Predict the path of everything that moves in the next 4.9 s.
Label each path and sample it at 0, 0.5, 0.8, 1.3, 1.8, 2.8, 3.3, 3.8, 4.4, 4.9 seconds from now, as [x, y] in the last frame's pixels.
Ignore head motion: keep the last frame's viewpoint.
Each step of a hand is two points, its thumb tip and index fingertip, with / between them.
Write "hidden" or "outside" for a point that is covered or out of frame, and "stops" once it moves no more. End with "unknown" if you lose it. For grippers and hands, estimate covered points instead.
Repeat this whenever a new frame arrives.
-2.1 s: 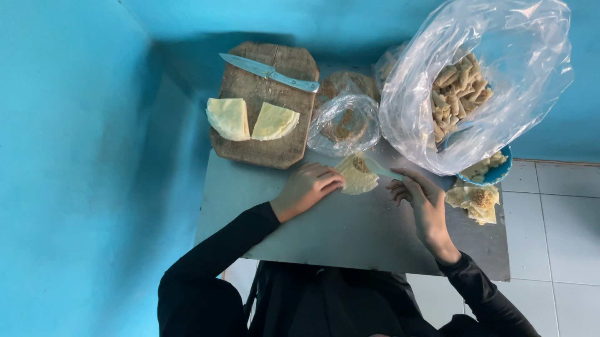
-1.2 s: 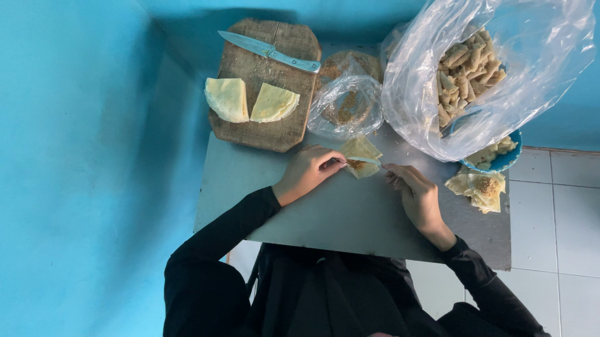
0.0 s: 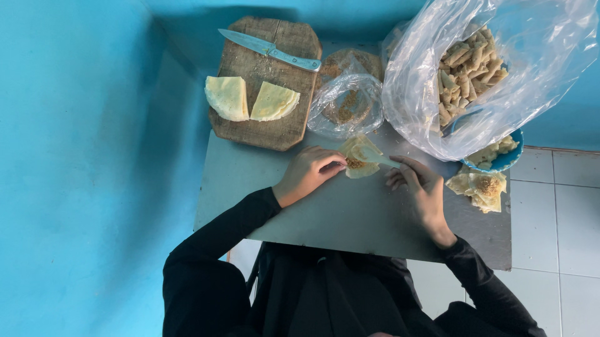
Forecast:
small pale plastic spoon: [377, 158] [378, 154] [354, 108] [340, 110] stops
thin pastry wrapper with filling: [360, 156] [360, 156] [360, 156] [360, 156] [360, 156] [360, 156] [360, 156] [341, 156] stops
left hand: [342, 170]/[342, 163] [341, 169]/[341, 163] [339, 171]/[339, 166] [332, 172]/[332, 167] [328, 170]/[330, 165] [334, 171]/[335, 166] [335, 176]/[337, 169] [337, 176]/[336, 170] [333, 174]/[335, 168] [339, 170]/[344, 157]
right hand: [403, 167]/[392, 158] [401, 165]/[392, 154] [368, 143]/[365, 117] [396, 205]/[399, 189] [451, 173]/[462, 159] [441, 190]/[447, 173] [372, 170]/[355, 148] [378, 170]/[354, 149] [375, 172]/[381, 162] [368, 176]/[374, 168]

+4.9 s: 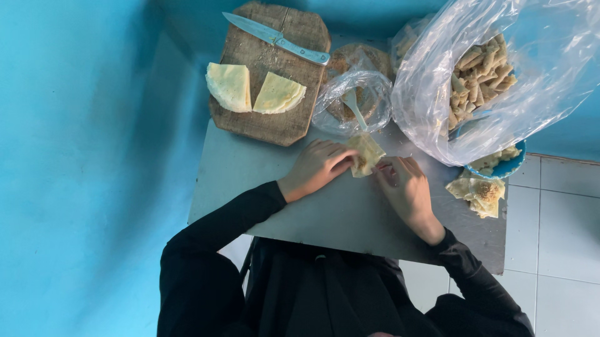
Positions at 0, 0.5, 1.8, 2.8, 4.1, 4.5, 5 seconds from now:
left hand: [349, 165]/[356, 152] [343, 170]/[352, 161] [335, 172]/[350, 164] [349, 186]/[350, 162] [343, 167]/[346, 159] stops
right hand: [376, 172]/[382, 165] [372, 171]/[377, 161] [370, 181]/[365, 168] [368, 172]/[368, 164] [364, 173]/[361, 163] stops

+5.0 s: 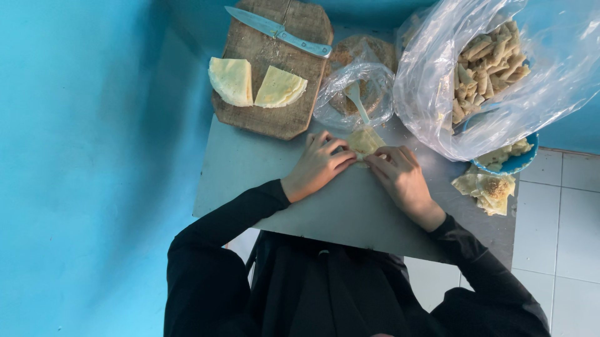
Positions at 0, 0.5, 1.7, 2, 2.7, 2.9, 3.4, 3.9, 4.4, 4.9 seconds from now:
thin pastry wrapper with filling: [364, 147] [364, 147] [363, 147] [363, 147] [364, 144] [363, 144] [367, 141] [364, 140] [358, 139] [356, 135]
left hand: [350, 164]/[352, 157] [351, 161]/[352, 154] [350, 161]/[350, 151] [353, 155]/[349, 151] [355, 148]/[345, 146] [356, 150]/[347, 148] [359, 160]/[362, 145] [356, 154]/[355, 144] [350, 152]/[351, 140] [348, 147]/[348, 135]
right hand: [372, 168]/[369, 158] [375, 168]/[368, 154] [374, 166]/[376, 154] [375, 158]/[379, 151] [374, 155]/[374, 146] [374, 157]/[373, 147] [372, 155]/[375, 145] [369, 154]/[369, 142] [365, 150]/[366, 140] [365, 149]/[362, 138]

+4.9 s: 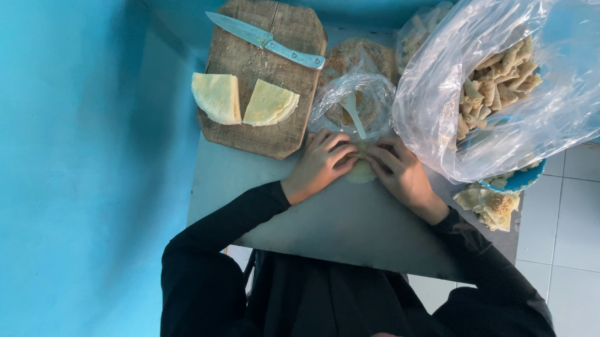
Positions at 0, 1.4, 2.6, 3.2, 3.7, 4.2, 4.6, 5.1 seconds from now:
small pale plastic spoon: [352, 112] [352, 112] [352, 112] [352, 112] [338, 109] [338, 116] [339, 117] [346, 153]
thin pastry wrapper with filling: [362, 150] [356, 130] hidden hidden hidden hidden hidden hidden
thin pastry wrapper with filling: [361, 172] [361, 172] [361, 172] [361, 172] [333, 173] [348, 162] stops
left hand: [354, 162]/[354, 150] [338, 152]/[346, 125] [330, 170]/[326, 159] [323, 172]/[327, 163] [320, 169]/[329, 159] [318, 172]/[330, 163] [317, 173]/[330, 165] [319, 174]/[327, 167]
right hand: [371, 163]/[368, 153] [361, 137]/[365, 126] [447, 121]/[440, 95] [366, 165]/[361, 144] [355, 131]/[346, 112] [367, 142]/[357, 118] [360, 135]/[354, 121] [379, 169]/[371, 156]

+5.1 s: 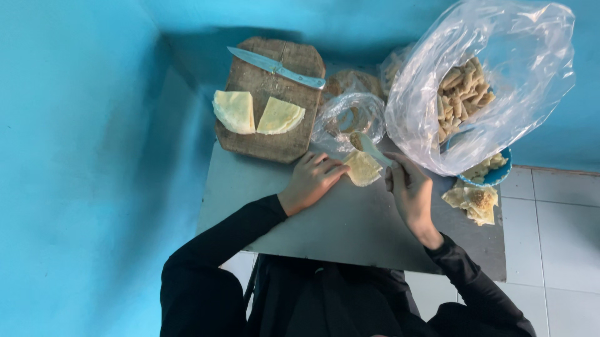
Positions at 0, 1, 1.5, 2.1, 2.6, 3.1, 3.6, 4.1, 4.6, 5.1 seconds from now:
small pale plastic spoon: [368, 148] [370, 169] [376, 170] [371, 120] [359, 119] stops
large clear plastic bag of pastry rolls: [474, 90] [474, 90] [474, 90] [474, 90] [474, 90] [477, 81] [474, 75] [472, 76] [474, 88] [474, 88]
right hand: [394, 166]/[386, 156] [402, 195]/[390, 176] [403, 183]/[395, 171] [391, 157]/[385, 137] [401, 171]/[405, 166] [405, 152]/[404, 123] [402, 142]/[396, 126] [398, 141]/[391, 122] [381, 182]/[386, 171] [380, 179]/[386, 169]

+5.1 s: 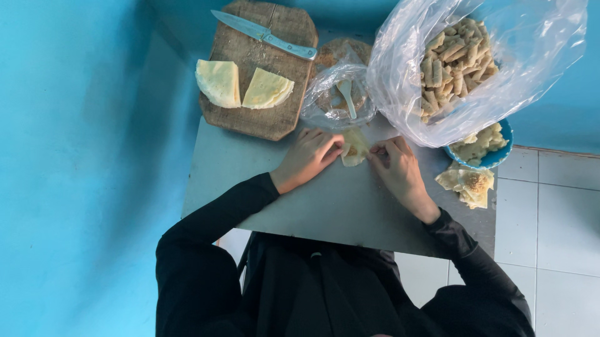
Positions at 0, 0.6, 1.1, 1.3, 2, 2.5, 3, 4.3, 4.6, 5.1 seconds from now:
left hand: [339, 154]/[341, 143] [335, 160]/[348, 152] [332, 162]/[346, 154] [335, 162]/[346, 154] [335, 163]/[348, 154] [348, 160]/[345, 154] [348, 154]/[345, 131] [348, 147]/[344, 143] [346, 149]/[345, 142] [344, 148]/[340, 145]
right hand: [370, 158]/[377, 148] [362, 154]/[364, 145] [363, 167]/[358, 152] [366, 166]/[358, 152] [376, 172]/[361, 161] [363, 158]/[364, 149] [361, 157]/[366, 146] [362, 148]/[360, 142] [365, 151]/[362, 143] [361, 148]/[365, 141]

